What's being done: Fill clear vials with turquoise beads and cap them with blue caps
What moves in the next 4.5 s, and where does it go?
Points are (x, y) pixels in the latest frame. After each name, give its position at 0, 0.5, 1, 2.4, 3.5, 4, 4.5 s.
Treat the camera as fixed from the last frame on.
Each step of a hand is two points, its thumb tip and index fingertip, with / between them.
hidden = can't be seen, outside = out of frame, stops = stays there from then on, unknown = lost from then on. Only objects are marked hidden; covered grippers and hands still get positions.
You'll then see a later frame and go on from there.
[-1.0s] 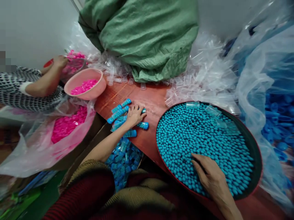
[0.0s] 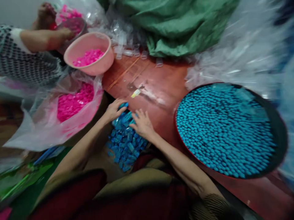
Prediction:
bunch of empty clear vials: (204, 75) (204, 75) (214, 77) (228, 99) stops
clear plastic vial: hidden hidden hidden (224, 116) (221, 133) (216, 130) (212, 129)
left hand: (125, 108)/(128, 103) (181, 76)/(176, 77) (221, 56)/(216, 60) (207, 114)/(218, 110) (233, 149)/(224, 126) (202, 133)/(206, 126) (209, 137)/(217, 120)
right hand: (127, 125)/(130, 115) (236, 123)/(228, 116) (246, 85)/(249, 81) (241, 124)/(237, 116) (226, 139)/(224, 132) (218, 113)/(220, 110) (222, 126)/(214, 123)

